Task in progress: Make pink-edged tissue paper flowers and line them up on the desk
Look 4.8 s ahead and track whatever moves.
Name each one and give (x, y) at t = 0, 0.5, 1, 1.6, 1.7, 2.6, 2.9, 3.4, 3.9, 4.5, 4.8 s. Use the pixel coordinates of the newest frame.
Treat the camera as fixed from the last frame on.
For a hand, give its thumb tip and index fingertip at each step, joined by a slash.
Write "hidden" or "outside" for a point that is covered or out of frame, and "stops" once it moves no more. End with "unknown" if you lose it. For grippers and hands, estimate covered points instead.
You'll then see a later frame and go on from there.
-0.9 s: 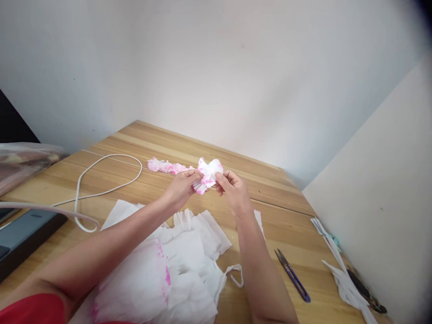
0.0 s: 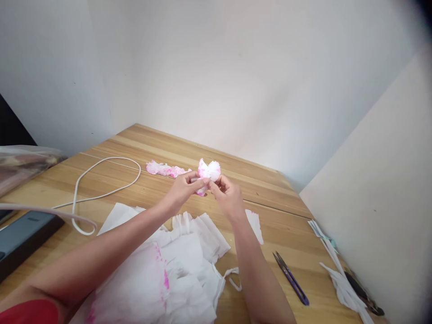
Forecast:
left hand: (210, 178)/(207, 182) (204, 175)/(199, 185) (203, 176)/(199, 189) (208, 180)/(205, 192) (206, 178)/(200, 192) (210, 182)/(202, 194) (205, 177)/(196, 191) (199, 170)/(192, 186) (209, 182)/(205, 182) (205, 177)/(197, 187) (199, 174)/(195, 184)
right hand: (208, 181)/(210, 188) (214, 177)/(214, 185) (221, 176)/(220, 173) (212, 180)/(206, 179) (212, 179)/(207, 179) (214, 179)/(208, 181) (215, 177)/(211, 181) (215, 175)/(215, 183) (212, 177)/(212, 188) (209, 179)/(210, 186) (213, 178)/(215, 189)

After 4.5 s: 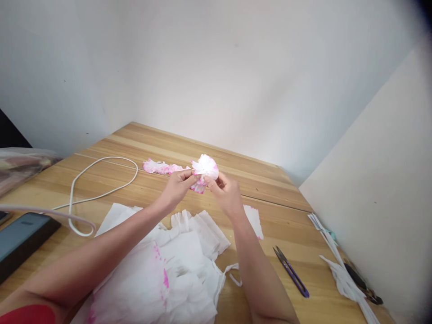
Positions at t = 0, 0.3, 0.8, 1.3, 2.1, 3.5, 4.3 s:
pink-edged tissue paper flower: (205, 171) (204, 171) (205, 174) (204, 177) (194, 184) (197, 174) (197, 178)
left hand: (202, 174)/(195, 184) (196, 171)/(192, 182) (208, 181)/(198, 191) (199, 175)/(194, 187) (191, 181)/(187, 194) (194, 177)/(191, 191) (193, 176)/(189, 189)
right hand: (207, 176)/(207, 184) (211, 175)/(213, 186) (208, 176)/(211, 188) (213, 174)/(214, 187) (203, 184)/(209, 194) (205, 178)/(206, 186) (202, 178)/(202, 181)

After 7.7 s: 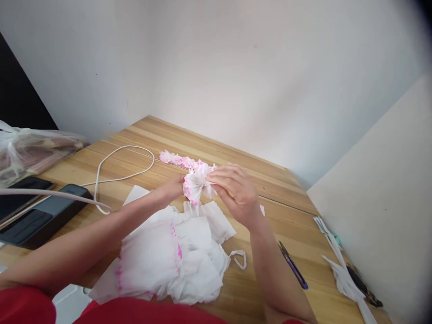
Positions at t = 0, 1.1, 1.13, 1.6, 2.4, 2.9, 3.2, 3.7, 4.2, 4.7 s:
pink-edged tissue paper flower: (198, 183) (194, 197) (194, 197) (182, 189) (180, 208) (193, 221) (200, 222) (196, 217) (198, 193) (198, 200)
left hand: (201, 192)/(203, 189) (188, 196)/(186, 206) (188, 197)/(185, 205) (181, 196)/(178, 204) (184, 204)/(187, 208) (193, 208)/(203, 206) (196, 207)/(208, 205) (195, 204)/(206, 199) (195, 194)/(200, 188) (197, 197)/(195, 199)
right hand: (219, 187)/(208, 179) (195, 200)/(201, 199) (194, 198)/(200, 197) (202, 180)/(199, 177) (209, 201)/(203, 189) (206, 223)/(198, 216) (216, 221)/(209, 216) (210, 214)/(204, 213) (216, 203)/(212, 198) (201, 210)/(201, 214)

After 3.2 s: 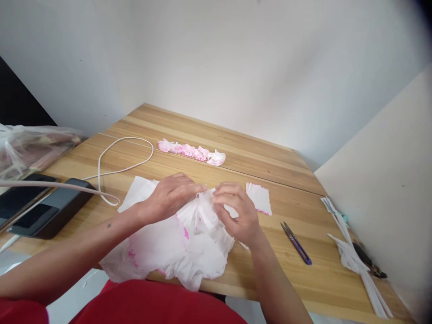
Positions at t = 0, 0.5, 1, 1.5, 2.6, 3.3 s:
pink-edged tissue paper flower: (199, 209) (196, 204) (198, 180) (199, 187) (208, 182) (203, 181)
left hand: (194, 194)/(207, 191) (194, 191)/(205, 185) (194, 181)/(199, 175) (197, 184)/(195, 186) (203, 193)/(202, 199) (212, 189)/(214, 187)
right hand: (216, 207)/(207, 203) (210, 200)/(204, 199) (217, 189)/(212, 184) (202, 196)/(203, 200) (204, 188)/(204, 193) (206, 191)/(208, 199)

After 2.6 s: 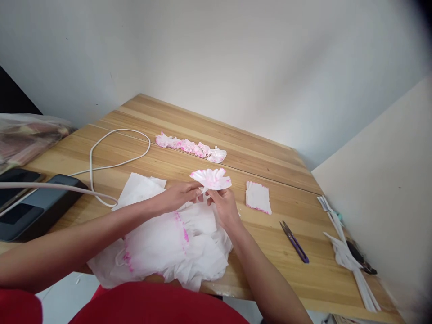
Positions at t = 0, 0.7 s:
left hand: (205, 193)/(203, 199) (215, 189)/(217, 186)

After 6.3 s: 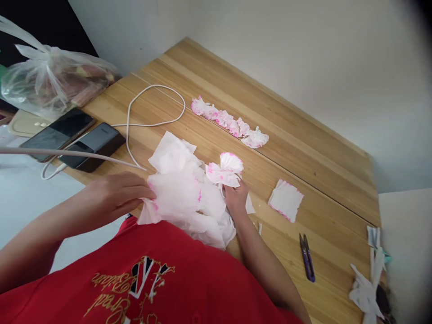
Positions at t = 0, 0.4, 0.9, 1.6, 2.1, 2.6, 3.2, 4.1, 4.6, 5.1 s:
pink-edged tissue paper flower: (225, 171) (230, 169) (249, 165) (238, 171) (234, 165) (224, 162) (222, 153) (231, 148) (225, 139) (227, 144)
large pink-edged tissue sheet: (175, 195) (201, 192) (226, 196) stops
left hand: (143, 199)/(155, 200) (203, 206)/(214, 197) (204, 197)/(215, 197) (244, 180)/(247, 176) (241, 176)/(231, 176) (232, 171)/(230, 168) (215, 152)/(220, 158) (228, 159)/(224, 165) (225, 148)/(223, 156) (228, 152)/(224, 163)
right hand: (224, 180)/(222, 182) (227, 179)/(226, 182) (241, 172)/(237, 178) (237, 180)/(240, 187) (232, 177)/(236, 183) (234, 171)/(232, 179) (228, 170)/(226, 160) (254, 153)/(252, 140) (223, 156)/(230, 152) (247, 149)/(244, 151)

